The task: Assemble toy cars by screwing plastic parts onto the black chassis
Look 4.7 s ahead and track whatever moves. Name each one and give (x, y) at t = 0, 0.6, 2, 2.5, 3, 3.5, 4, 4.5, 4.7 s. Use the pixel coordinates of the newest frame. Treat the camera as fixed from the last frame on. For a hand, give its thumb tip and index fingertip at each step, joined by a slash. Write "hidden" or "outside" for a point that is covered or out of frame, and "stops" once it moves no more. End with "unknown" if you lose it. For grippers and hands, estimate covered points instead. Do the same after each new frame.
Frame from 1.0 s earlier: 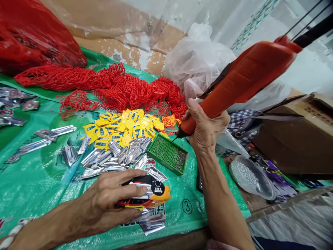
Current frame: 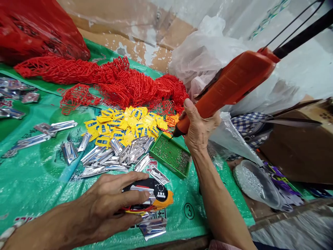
orange electric screwdriver: (229, 87) hidden hidden hidden hidden hidden (241, 82) (229, 87) (228, 86)

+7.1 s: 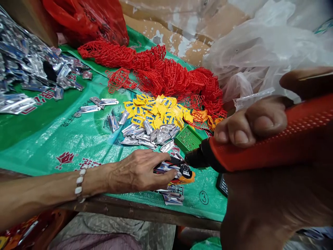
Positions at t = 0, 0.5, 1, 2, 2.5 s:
orange electric screwdriver: (289, 135) (279, 131) (266, 136) outside outside
orange and yellow toy car: (174, 172) (174, 171) (174, 173) (169, 153) (172, 158)
left hand: (168, 178)/(174, 173) (167, 180)/(173, 174) (169, 179)/(173, 174) (169, 160)/(170, 144) (164, 136)/(169, 140)

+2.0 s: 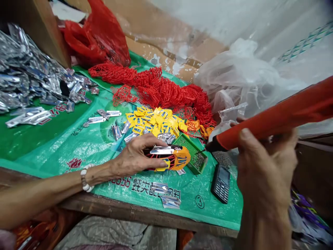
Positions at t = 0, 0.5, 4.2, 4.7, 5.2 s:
orange electric screwdriver: (278, 118) (252, 95) stops
orange sack of car bodies: (34, 231) (34, 231) (34, 231) outside outside
left hand: (167, 164)/(167, 150) (162, 142)/(166, 146) outside outside outside
right hand: (240, 132)/(273, 113) (191, 159)/(188, 150) unknown

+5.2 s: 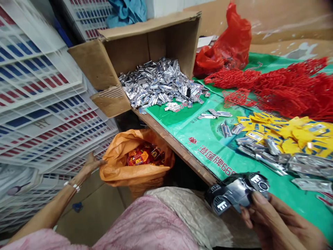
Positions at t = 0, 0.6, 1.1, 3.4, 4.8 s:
black car chassis: (237, 193) (262, 200) (233, 164) (262, 183) (268, 190)
left hand: (113, 151)/(113, 148) (265, 232)/(282, 182) (220, 174)/(248, 148) (271, 93)/(261, 75) (248, 149)/(229, 147)
right hand: (247, 195)/(246, 197) (288, 227)/(257, 201) (253, 189)/(249, 166) (317, 201)/(286, 205) (323, 214)/(295, 224)

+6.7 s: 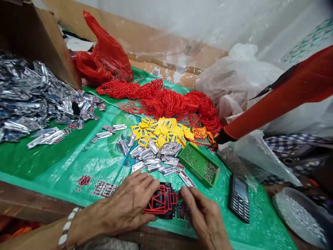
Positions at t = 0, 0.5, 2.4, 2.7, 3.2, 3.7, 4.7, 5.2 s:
black car chassis: (159, 201) (162, 203) (143, 185) (135, 188) stops
red plastic roll cage frame: (160, 199) (163, 201) (145, 181) (136, 182) stops
green screw tray: (199, 164) (199, 164) (215, 187) (208, 205) (210, 210) (213, 215) (218, 215) (215, 214)
left hand: (154, 217)/(159, 192) (156, 218)/(161, 187) (149, 199)/(160, 170) (193, 203)/(187, 169) (212, 231)/(198, 167) (208, 232)/(208, 172) (204, 233)/(191, 183) (204, 237)/(194, 185)
right hand: (180, 188)/(181, 207) (163, 140)/(162, 141) (245, 201)/(259, 228) (246, 224)/outside (246, 225)/outside (246, 221)/(255, 244) (271, 221)/(252, 219) (269, 224)/(251, 212)

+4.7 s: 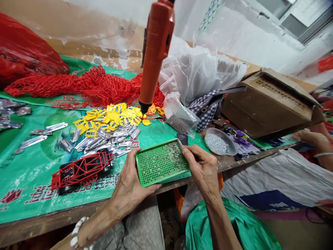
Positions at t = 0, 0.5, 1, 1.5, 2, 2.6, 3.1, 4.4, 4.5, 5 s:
green screw tray: (162, 162) (159, 163) (160, 164) (158, 161) (155, 160) (153, 161) (154, 162) (149, 156) (151, 156) (160, 145)
left hand: (154, 180)/(139, 149) (154, 182)/(141, 149) (153, 180)/(140, 150) (146, 180)/(137, 148) (145, 178)/(135, 147) (147, 173)/(137, 147) (148, 174)/(137, 147) (147, 169)/(130, 145) (151, 167)/(130, 145) (149, 175)/(142, 152)
right hand: (184, 148)/(179, 153) (183, 150)/(177, 149) (181, 148)/(175, 145) (187, 145)/(180, 137) (184, 152)/(179, 135) (169, 166)/(164, 147) (168, 166)/(167, 146) (172, 164)/(170, 171) (162, 163)/(160, 178) (169, 144)/(173, 157)

